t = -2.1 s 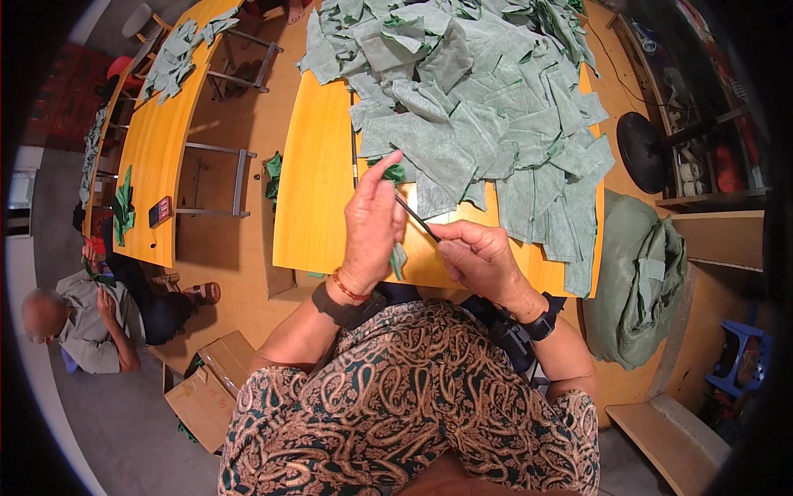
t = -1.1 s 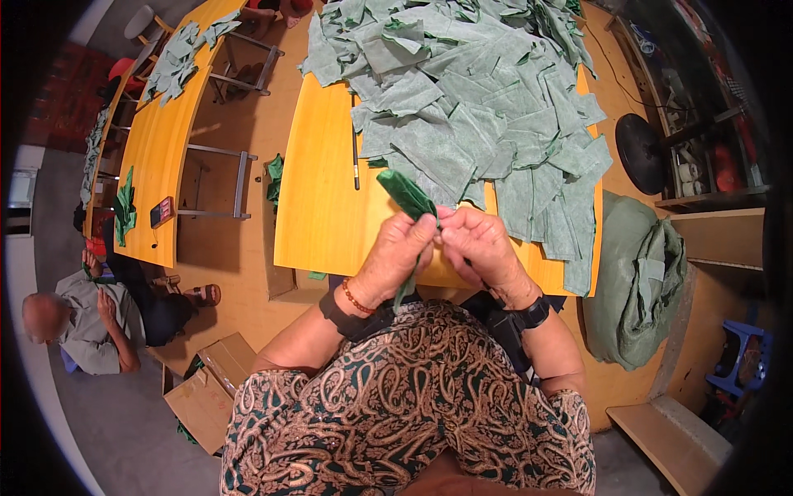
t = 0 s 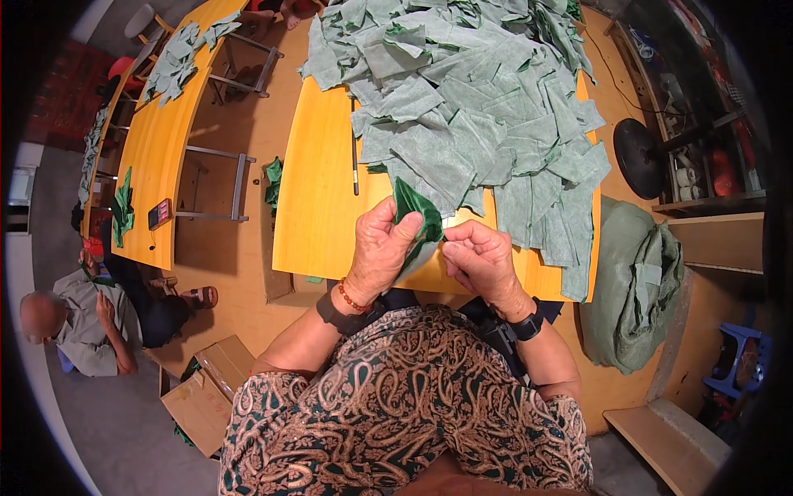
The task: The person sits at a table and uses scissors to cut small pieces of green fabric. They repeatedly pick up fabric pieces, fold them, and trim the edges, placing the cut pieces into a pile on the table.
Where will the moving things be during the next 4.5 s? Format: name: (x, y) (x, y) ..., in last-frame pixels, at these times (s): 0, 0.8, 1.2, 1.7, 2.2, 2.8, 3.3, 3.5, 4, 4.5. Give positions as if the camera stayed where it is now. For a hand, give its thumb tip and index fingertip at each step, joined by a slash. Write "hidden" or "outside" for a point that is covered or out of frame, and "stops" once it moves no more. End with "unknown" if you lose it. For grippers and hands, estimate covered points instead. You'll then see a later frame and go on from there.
thin black stick: (444, 237) (441, 240) (446, 251) (444, 249) (432, 247) (450, 211) (473, 190) (459, 195) (467, 239) (440, 245)
green velvet fabric piece: (421, 221) (417, 222) (421, 226) (412, 216) (416, 223) (409, 194) (424, 220) (433, 216) (417, 208) (419, 224)
left hand: (418, 213)/(416, 221) (419, 218)/(421, 210) (414, 218)/(416, 214) (398, 192)/(402, 193) (412, 199)/(421, 197) (375, 153)/(402, 158) (373, 187)/(398, 170) (433, 223)/(426, 210) (400, 207)/(398, 193) (402, 201)/(406, 194)
right hand: (448, 245)/(442, 241) (449, 245)/(440, 247) (455, 251)/(449, 246) (457, 256)/(450, 252) (439, 250)/(434, 248) (428, 243)/(437, 223) (465, 227)/(470, 221) (464, 227)/(468, 214) (462, 279)/(456, 249) (461, 274)/(444, 255)

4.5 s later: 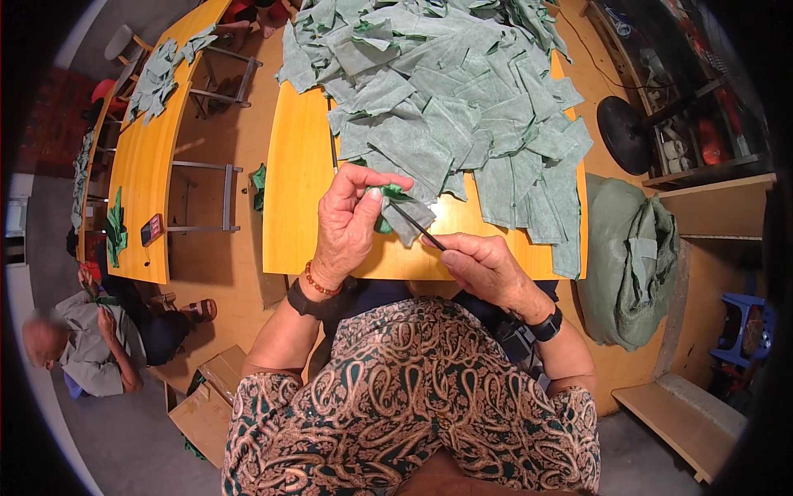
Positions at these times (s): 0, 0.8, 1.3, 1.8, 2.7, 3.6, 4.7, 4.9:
thin black stick: (424, 232) (424, 228) (428, 226) (432, 223) (419, 234) (431, 241) (440, 245) (432, 245)
green velvet fabric piece: (399, 211) (402, 216) (408, 213) (404, 201) (402, 228) (387, 219) (421, 214) (420, 211)
left hand: (380, 190)/(384, 183) (384, 194)/(383, 186) (405, 223)/(397, 222) (383, 181)/(378, 171) (385, 200)/(386, 188) (366, 187)/(367, 174) (396, 201)/(397, 192) (404, 210)/(406, 203)
right hand: (447, 258)/(428, 241) (446, 251)/(429, 231) (428, 241)/(415, 223) (448, 255)/(436, 229) (439, 256)/(422, 238) (444, 260)/(432, 235) (452, 261)/(435, 247) (444, 259)/(428, 246)

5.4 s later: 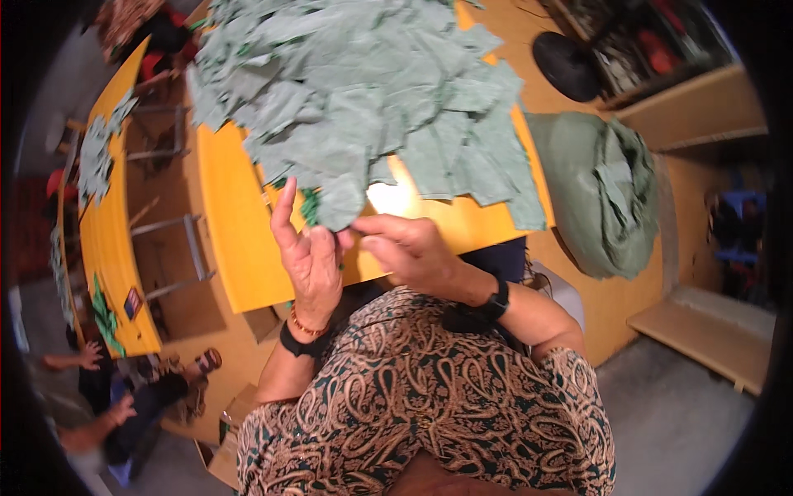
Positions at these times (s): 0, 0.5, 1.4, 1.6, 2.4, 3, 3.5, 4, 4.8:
thin black stick: (380, 248) (389, 251) (353, 225) (357, 239) (360, 229) (359, 233) (361, 222) (369, 223) (371, 223)
green velvet fabric piece: (332, 206) (323, 205) (317, 202) (293, 201) (316, 217) (308, 199) (328, 205) (343, 211) (342, 209)
left hand: (326, 220)/(321, 204) (303, 205)/(303, 198) (333, 216)/(343, 201) (293, 206)/(313, 201) (338, 216)/(368, 214) (298, 199)/(311, 200) (324, 204)/(335, 212) (359, 222)/(359, 216) (346, 216)/(349, 201)
right hand: (370, 246)/(359, 227) (415, 271)/(396, 255) (361, 236)/(353, 224) (385, 256)/(372, 240) (370, 236)/(360, 236) (386, 244)/(373, 248) (372, 233)/(361, 232) (375, 232)/(368, 232) (377, 234)/(369, 229)

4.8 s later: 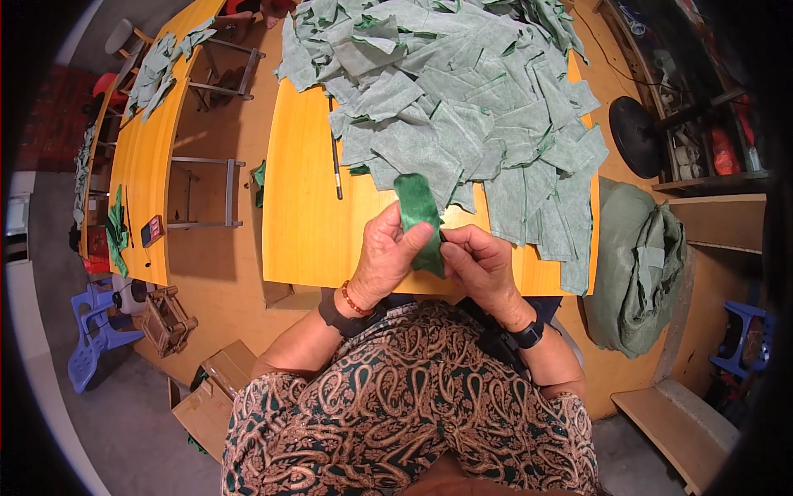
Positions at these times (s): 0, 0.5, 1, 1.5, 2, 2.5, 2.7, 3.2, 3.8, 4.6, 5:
green velvet fabric piece: (421, 216) (419, 220) (405, 217) (404, 216) (402, 216) (411, 224) (400, 218) (402, 225) (406, 223) (402, 220) (388, 204)
left hand: (426, 225)/(429, 210) (426, 230)/(425, 212) (411, 218)/(412, 213) (392, 203)/(405, 209) (398, 212)/(406, 213) (412, 231)/(412, 223) (392, 218)/(399, 205) (406, 227)/(408, 227) (398, 214)/(409, 194) (402, 221)/(419, 214) (380, 196)/(394, 190)
right hand: (445, 248)/(439, 241) (446, 251)/(439, 247) (443, 258)/(435, 251) (444, 258)/(439, 250) (438, 255)/(432, 244) (440, 250)/(433, 244) (437, 252)/(430, 246) (429, 250)/(423, 247) (434, 244)/(427, 239) (435, 236)/(429, 232) (447, 248)/(441, 242)

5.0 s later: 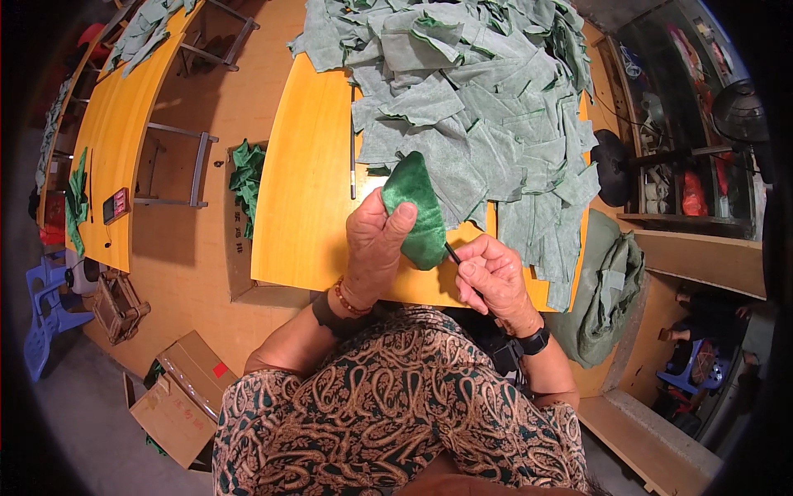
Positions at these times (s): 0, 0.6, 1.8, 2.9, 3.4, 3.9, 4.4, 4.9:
thin black stick: (454, 254) hidden hidden (524, 203) (483, 173) (512, 237) (520, 227) (455, 198)
green velvet fabric piece: (418, 213) (429, 233) (410, 244) (199, 236) hidden hidden hidden hidden
pale green fabric piece: (442, 164) (442, 164) (442, 164) (442, 164) (440, 178) (454, 232) (443, 223) (435, 200)
left hand: (413, 205)/(423, 199) (439, 241)/(437, 245) (400, 226)/(413, 231) (170, 221)/(179, 213) (200, 215)/(197, 206) (419, 213)/(432, 216) (422, 211)/(425, 212) (426, 215)/(429, 213)
right hand: (464, 263)/(457, 256) (457, 268)/(453, 262) (449, 273)/(444, 269) (510, 234)/(517, 222) (474, 196)/(478, 187) (495, 268)/(497, 267) (491, 262)/(497, 247) (439, 230)/(451, 228)

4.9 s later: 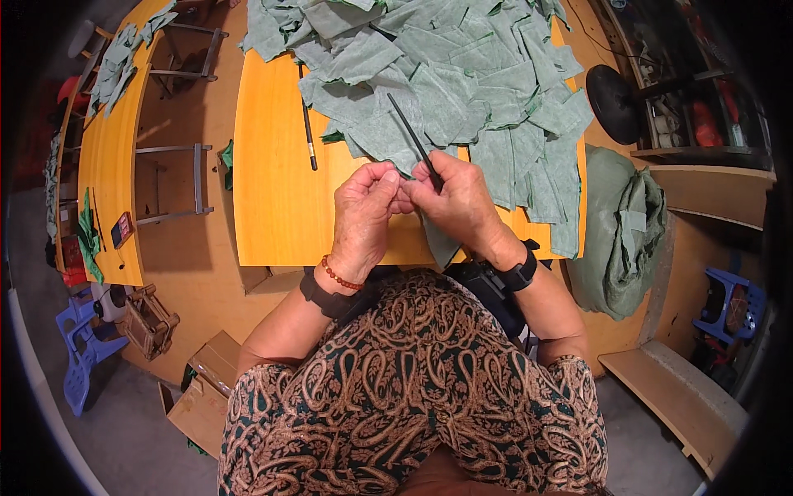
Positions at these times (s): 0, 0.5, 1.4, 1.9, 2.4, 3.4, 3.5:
thin black stick: (420, 149) (424, 152) (432, 165) (411, 174) (452, 204) (424, 218) (424, 218)
pale green fabric piece: (399, 155) (406, 162) (402, 163) (392, 168) (391, 182) (398, 167) (398, 167)
left hand: (392, 172)/(397, 170) (405, 184)/(397, 177) (407, 199)/(396, 193) (401, 192)/(402, 163) (371, 179)/(382, 147) (376, 176)/(377, 164) (377, 175)/(378, 162)
right hand: (408, 186)/(424, 182) (416, 188)/(417, 191) (419, 193)/(419, 201) (407, 210)/(415, 207) (456, 226)/(436, 199) (435, 237)/(411, 220) (434, 237)/(410, 220)

